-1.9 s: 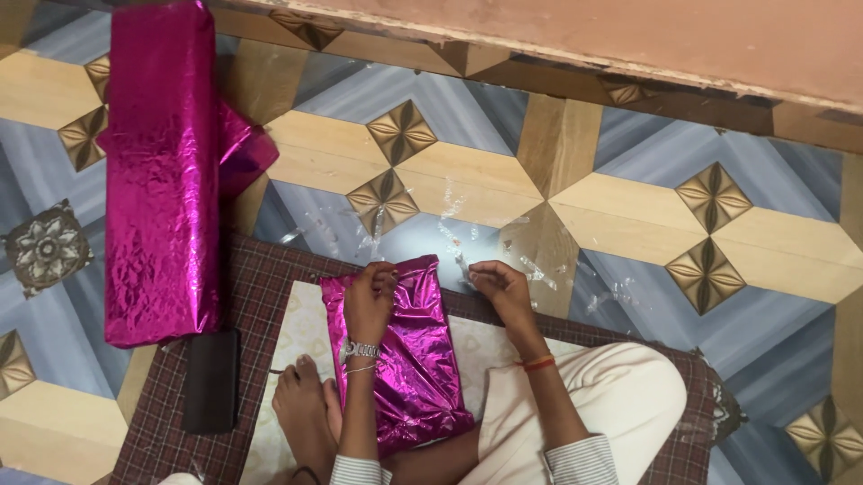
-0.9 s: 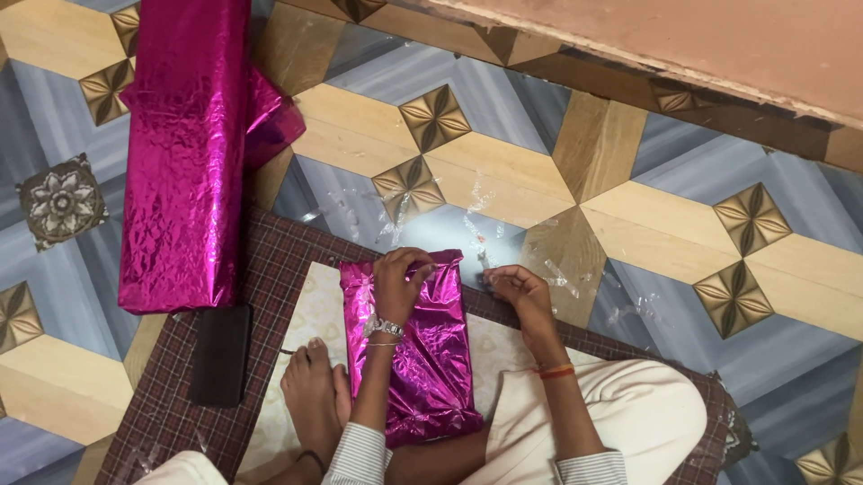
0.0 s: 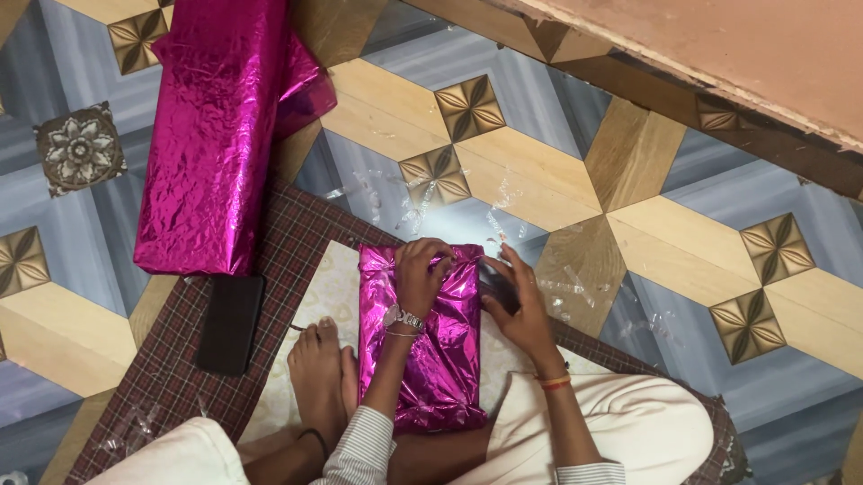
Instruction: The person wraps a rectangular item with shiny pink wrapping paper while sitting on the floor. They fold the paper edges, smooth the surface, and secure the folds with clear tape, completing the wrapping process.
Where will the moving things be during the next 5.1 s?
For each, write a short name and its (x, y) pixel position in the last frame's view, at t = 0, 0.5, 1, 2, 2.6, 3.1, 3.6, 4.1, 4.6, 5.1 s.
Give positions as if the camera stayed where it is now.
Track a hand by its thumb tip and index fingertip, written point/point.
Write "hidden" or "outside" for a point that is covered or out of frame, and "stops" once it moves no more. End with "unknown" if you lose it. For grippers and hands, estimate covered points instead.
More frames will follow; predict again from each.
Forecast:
small flat package wrapped in shiny pink paper: (422, 338) (422, 339) (422, 338) (424, 330) (418, 322) (395, 324) (508, 323) (518, 323) (514, 330) (510, 330)
strip of clear tape: (499, 244) (478, 254) (476, 254) hidden hidden hidden hidden hidden hidden hidden
left hand: (452, 258)/(449, 254) (451, 262)/(451, 254) (452, 264)/(452, 255) (455, 268)/(455, 247) (468, 245)/(460, 246) (424, 215)/(420, 213) (455, 233)/(457, 222) (459, 244)/(463, 221) (456, 188)/(467, 152) (356, 289)/(357, 266)
right hand: (480, 300)/(505, 244) (463, 312)/(476, 256) (462, 313)/(475, 256) (464, 303)/(477, 246) (466, 297)/(502, 240) (440, 338)/(473, 288) (563, 352)/(595, 284) (575, 344)/(610, 291) (558, 351)/(593, 305) (548, 354)/(582, 332)

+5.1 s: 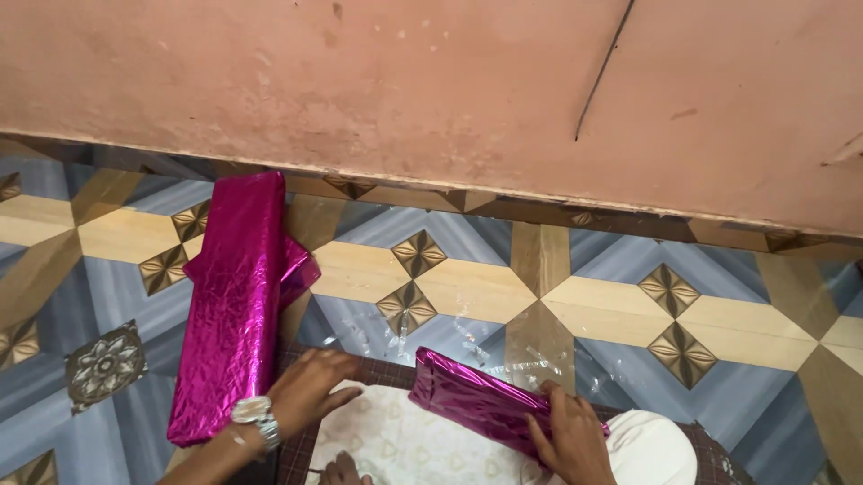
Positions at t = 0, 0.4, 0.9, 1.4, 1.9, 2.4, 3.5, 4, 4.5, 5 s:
small flat package wrapped in shiny pink paper: (492, 404) (482, 406) (488, 406) (461, 421) (474, 431) (464, 430) (509, 430) stops
left hand: (359, 392)/(356, 374) (403, 356)/(416, 353) (409, 372)/(413, 367) (410, 381)/(415, 368) (404, 426)/(392, 412) (406, 418)/(403, 408) (414, 421)/(422, 413) (416, 421)/(425, 418) (419, 439)/(426, 415) (434, 439)/(422, 410)
right hand: (529, 415)/(545, 384) (523, 428)/(550, 397) (431, 389)/(445, 359) (428, 391)/(436, 357) (427, 384)/(425, 364) (481, 381)/(488, 357) (428, 458)/(430, 442) (419, 434)/(428, 420) (417, 427)/(429, 412) (430, 418)/(430, 413)

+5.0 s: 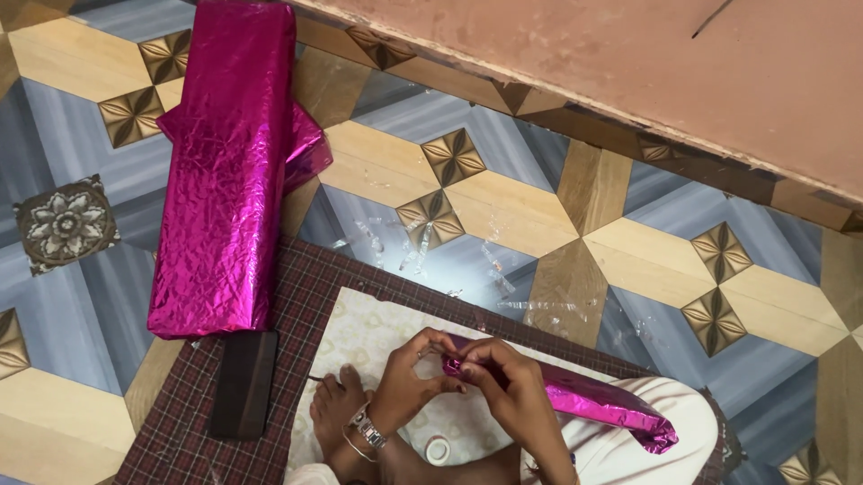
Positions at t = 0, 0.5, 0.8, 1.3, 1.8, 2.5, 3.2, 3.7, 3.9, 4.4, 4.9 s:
small flat package wrapped in shiny pink paper: (556, 392) (558, 393) (558, 390) (549, 385) (557, 378) (483, 334) (466, 334) (466, 333) (462, 335) (466, 338) (469, 335)
left hand: (465, 386)/(452, 351) (463, 383)/(453, 353) (458, 383)/(460, 358) (449, 378)/(462, 360) (462, 378)/(466, 329) (425, 301)/(413, 274) (406, 290)/(401, 284) (403, 294)/(399, 282) (405, 292)/(387, 294) (418, 239)/(348, 197) (453, 282)/(417, 234)
right hand: (466, 367)/(465, 360) (471, 360)/(468, 354) (468, 361)/(463, 356) (549, 373)/(556, 360) (686, 427)/(674, 372) (546, 325)/(562, 295) (531, 319)/(542, 293) (534, 318)/(543, 292) (533, 318)/(540, 293) (542, 316)/(548, 297) (550, 311)/(556, 295)

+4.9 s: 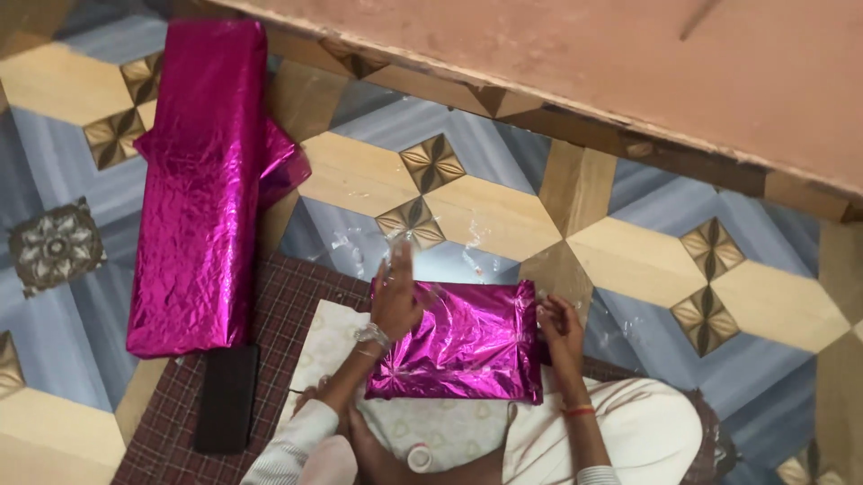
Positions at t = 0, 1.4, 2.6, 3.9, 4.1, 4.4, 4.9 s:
small flat package wrapped in shiny pink paper: (456, 341) (461, 341) (461, 338) (465, 334) (465, 336) (463, 338) (467, 319)
left hand: (437, 288)/(401, 239) (449, 302)/(418, 252) (442, 331)/(402, 271) (401, 310)/(356, 271) (392, 303)/(372, 277) (386, 307)/(380, 295) (375, 313)/(376, 286)
right hand: (541, 316)/(548, 299) (547, 313)/(550, 299) (544, 312)/(547, 301) (544, 321)/(542, 300) (545, 326)/(543, 303) (548, 330)/(545, 302) (546, 341)/(554, 316)

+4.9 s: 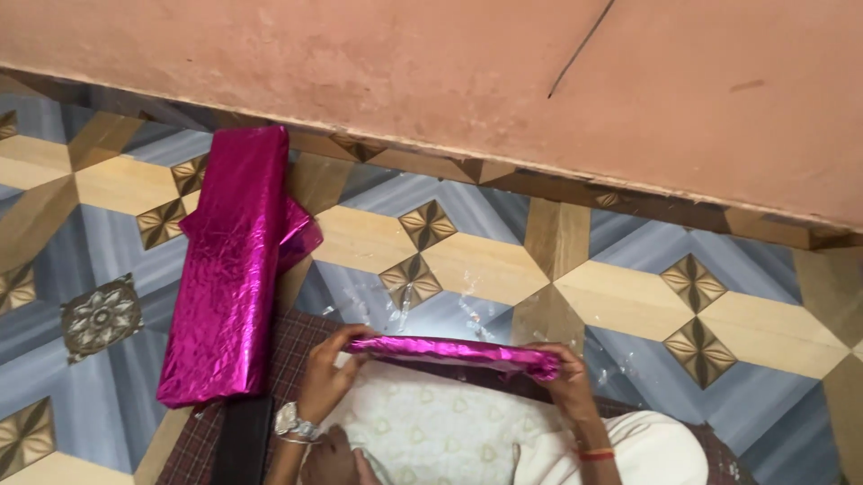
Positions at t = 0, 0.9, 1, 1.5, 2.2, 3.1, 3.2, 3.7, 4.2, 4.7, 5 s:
small flat package wrapped in shiny pink paper: (453, 356) (426, 364) (428, 358) (435, 352) (438, 340) (442, 335) (444, 337) (448, 345) (446, 364) (417, 347) (413, 344)
left hand: (367, 352)/(366, 328) (521, 393)/(518, 370) (514, 399)/(509, 373) (511, 397)/(507, 369) (507, 388)/(508, 373) (505, 386)/(509, 366) (505, 387)/(509, 364) (489, 390)/(527, 363) (485, 414)/(530, 381) (446, 378)/(474, 357) (441, 382)/(460, 349)
right hand: (535, 376)/(538, 350) (514, 387)/(513, 366) (516, 389)/(516, 366) (526, 386)/(527, 367) (519, 379)/(526, 377) (520, 380)/(525, 362) (523, 380)/(527, 358) (653, 359)/(660, 356) (639, 350)/(635, 342) (578, 341)/(576, 335) (593, 325)/(596, 305)

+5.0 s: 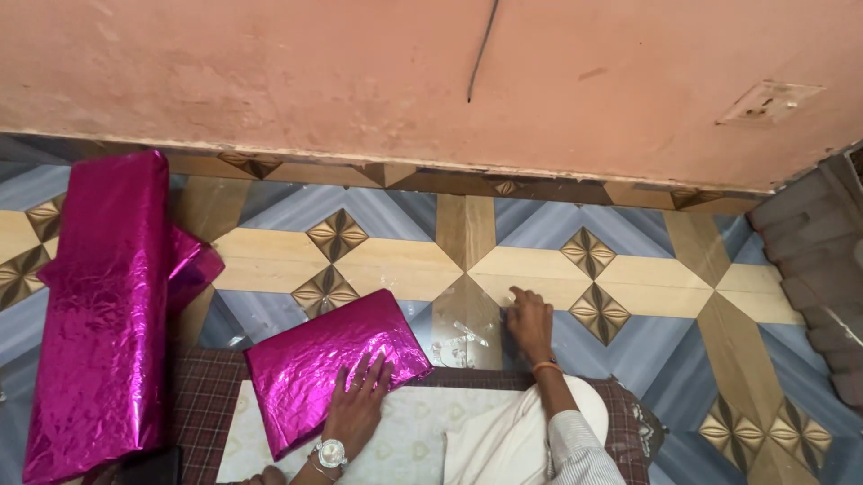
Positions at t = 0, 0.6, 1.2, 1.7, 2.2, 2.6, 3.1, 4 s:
small flat package wrapped in shiny pink paper: (336, 368) (333, 361) (332, 361) (323, 367) (323, 367) (328, 365) (317, 393) (304, 425)
left hand: (373, 399)/(387, 361) (327, 419)/(343, 376) (320, 431)/(307, 391) (286, 452)/(227, 422) (283, 438)/(229, 409) (290, 429)/(232, 406) (223, 407)/(176, 401) (373, 475)/(381, 422)
right hand: (512, 312)/(512, 293) (499, 319)/(494, 294) (489, 304)/(494, 280) (453, 327)/(481, 300) (418, 356)/(421, 345) (385, 384)/(405, 349) (403, 383)/(438, 357) (364, 474)/(379, 422)

